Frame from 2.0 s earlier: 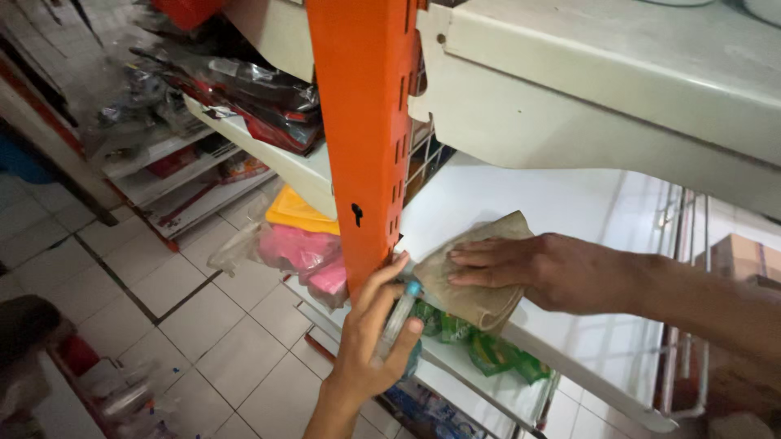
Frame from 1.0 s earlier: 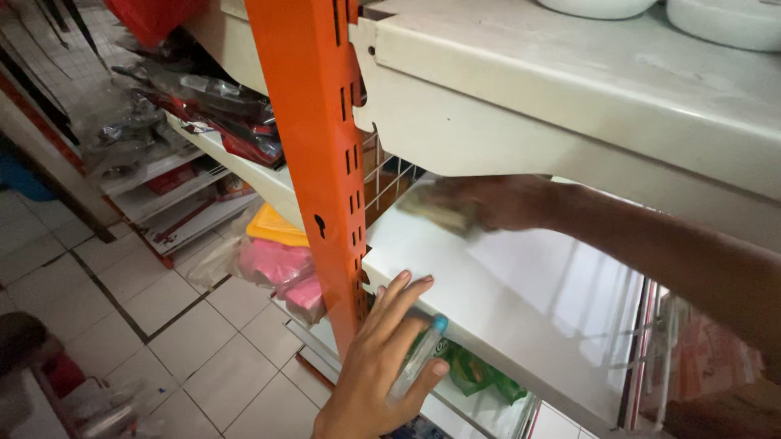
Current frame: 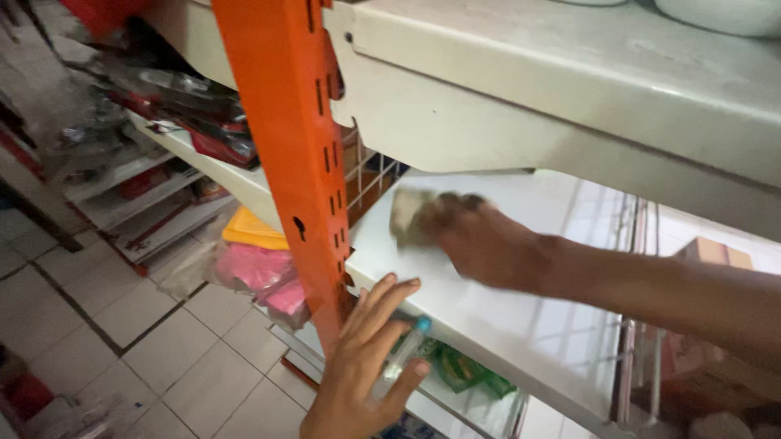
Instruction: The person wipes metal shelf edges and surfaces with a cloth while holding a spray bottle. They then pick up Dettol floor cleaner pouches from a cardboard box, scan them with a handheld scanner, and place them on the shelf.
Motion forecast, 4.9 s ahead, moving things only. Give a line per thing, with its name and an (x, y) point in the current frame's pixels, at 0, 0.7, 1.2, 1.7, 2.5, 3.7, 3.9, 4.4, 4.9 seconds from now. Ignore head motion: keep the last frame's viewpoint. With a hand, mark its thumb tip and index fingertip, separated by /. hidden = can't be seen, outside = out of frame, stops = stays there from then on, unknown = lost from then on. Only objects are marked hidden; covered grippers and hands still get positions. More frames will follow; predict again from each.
beige cloth: (417, 217) (456, 219) (546, 232) (489, 307) (544, 346) (533, 352) (544, 354) (518, 265) (444, 328)
blue spray bottle: (400, 363) (404, 360) (424, 382) (442, 390) (439, 417) (446, 409) (470, 419) (451, 412) outside
left hand: (429, 362)/(412, 338) (429, 355)/(413, 339) (449, 380)/(436, 360) (447, 394)/(454, 365) (436, 410)/(448, 377) (465, 419)/(472, 368) (492, 431)/(499, 377) (477, 424)/(476, 371) (365, 435)/(383, 375)
right hand: (456, 239)/(437, 225) (480, 240)/(462, 239) (571, 240)/(577, 239) (522, 319)/(479, 306) (563, 389)/(530, 333) (537, 388)/(497, 324) (585, 391)/(522, 353) (520, 258)/(532, 252) (471, 375)/(444, 340)

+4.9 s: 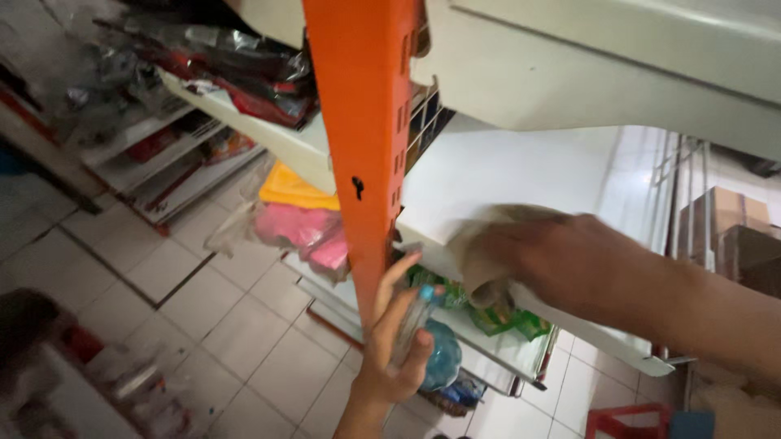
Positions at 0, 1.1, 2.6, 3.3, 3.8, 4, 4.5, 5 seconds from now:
beige cloth: (488, 250) (560, 396) outside (655, 208) (698, 190) outside outside outside
blue spray bottle: (430, 346) outside outside (590, 397) outside outside outside outside
left hand: (426, 329)/(432, 290) (502, 430)/(504, 377) outside (609, 360)/(565, 221) outside/(639, 271) outside outside outside
right hand: (514, 290)/(487, 262) outside/(550, 399) outside (655, 304)/(631, 201) (754, 347)/(727, 246) outside outside outside

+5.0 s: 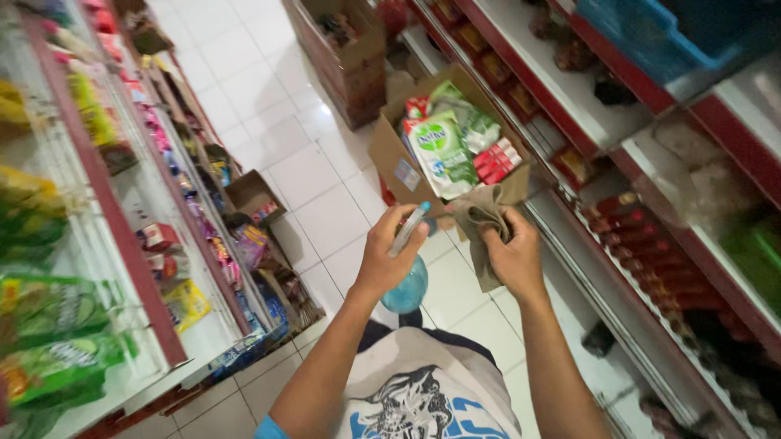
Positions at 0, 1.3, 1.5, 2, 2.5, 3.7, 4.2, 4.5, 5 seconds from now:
beige cloth: (478, 226) (495, 121) (498, 111) (495, 101) (495, 116) (477, 140) stops
blue spray bottle: (405, 274) (480, 75) (451, 135) stops
green Dettol pouch: (439, 152) (439, 152) (439, 152) (439, 152) (439, 152) (542, 155) (581, 112) (558, 87) (559, 79)
grey checkered cloth: (470, 126) (470, 126) (470, 126) (470, 126) (470, 126) hidden hidden (569, 135) (592, 120)
left hand: (427, 226)/(421, 212) (486, 79)/(498, 72) (498, 70)/(505, 54) (484, 55)/(499, 48) (500, 93)/(505, 93) (509, 179)/(520, 175) (506, 166)/(513, 167) (504, 150)/(508, 151) (506, 137)/(507, 149)
right hand: (483, 225)/(483, 214) (509, 111)/(507, 114) (507, 109)/(508, 110) (523, 113)/(523, 112) (468, 117)/(472, 115) (503, 213)/(511, 221) (539, 179)/(542, 191) (525, 188)/(523, 192) (553, 202)/(556, 200)

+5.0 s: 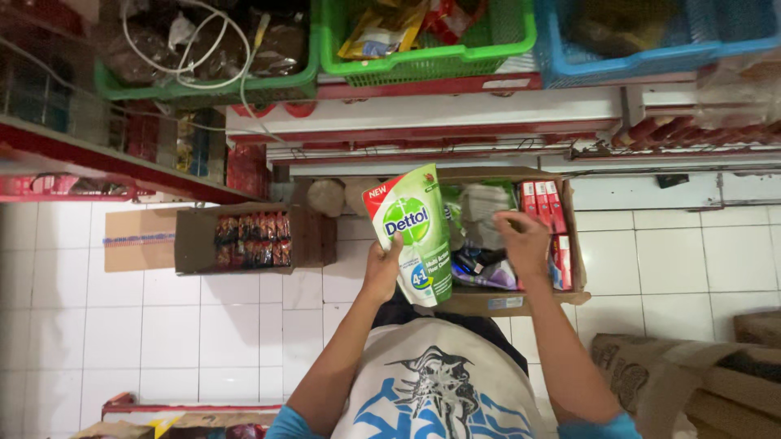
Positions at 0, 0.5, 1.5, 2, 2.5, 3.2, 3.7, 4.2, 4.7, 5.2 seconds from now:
green Dettol pouch: (411, 235) (434, 212) (421, 234) (454, 254) (466, 239) (411, 250) (329, 275) (356, 282) (358, 285) (344, 315)
grey checkered cloth: (484, 215) (478, 237) (466, 272) (521, 278) (505, 280) (481, 280) (449, 293) (410, 255) stops
black handheld barcode scanner: (478, 260) (478, 260) (478, 260) (478, 260) (478, 260) (478, 260) (478, 260) (478, 260) (383, 216) (381, 210)
left hand: (400, 235)/(410, 235) (421, 249)/(434, 238) (400, 257)/(424, 246) (416, 236)/(436, 222) (487, 291)/(450, 235) (396, 265)/(427, 239) (348, 291)/(356, 262) (383, 294)/(368, 274) (372, 299)/(361, 284) (380, 311)/(352, 305)
right hand: (498, 219)/(496, 213) (442, 277)/(439, 241) (433, 309)/(437, 270) (500, 282)/(506, 248) (487, 291)/(498, 261) (483, 279)/(476, 244) (459, 268)/(456, 242) (409, 226)/(404, 213) (403, 210)/(408, 199) (412, 217)/(404, 203)

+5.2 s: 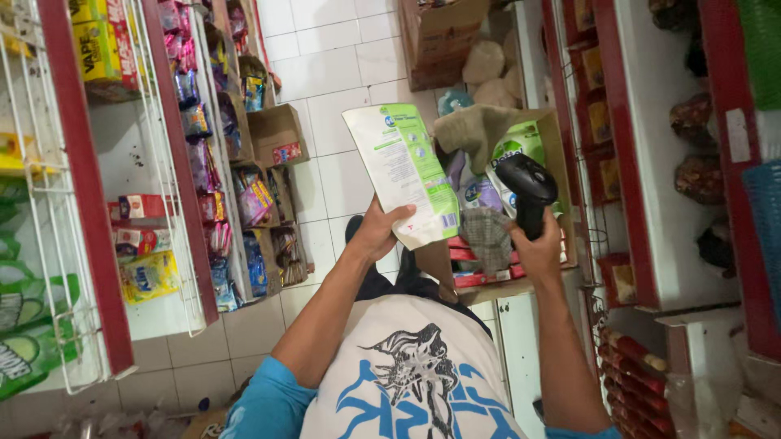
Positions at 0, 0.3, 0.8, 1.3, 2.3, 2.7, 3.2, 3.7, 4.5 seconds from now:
green Dettol pouch: (403, 173) (391, 171) (365, 159) (370, 154) (311, 188) (133, 280) outside outside outside
black handheld barcode scanner: (527, 189) (501, 203) (478, 246) (483, 245) (467, 204) (462, 192) stops
left hand: (413, 209)/(408, 180) (403, 223)/(399, 186) (382, 211)/(376, 178) (387, 205)/(377, 172) (324, 271)/(283, 231) (169, 356)/(118, 335) outside outside outside
right hand: (509, 223)/(521, 211) (487, 231)/(485, 227) (461, 271)/(462, 251) (465, 267)/(465, 254) (359, 231)/(350, 201) (227, 263)/(210, 255) outside outside outside

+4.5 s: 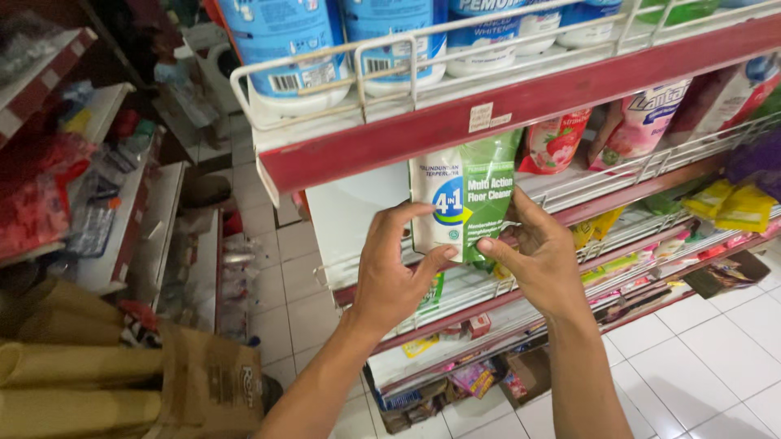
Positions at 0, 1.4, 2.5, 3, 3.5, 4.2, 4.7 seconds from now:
green Dettol pouch: (464, 189) (465, 170) hidden hidden hidden hidden hidden
left hand: (454, 250)/(424, 208) (473, 245)/(450, 205) outside outside outside outside outside
right hand: (479, 244)/(496, 184) (479, 218)/(487, 196) outside outside outside outside outside

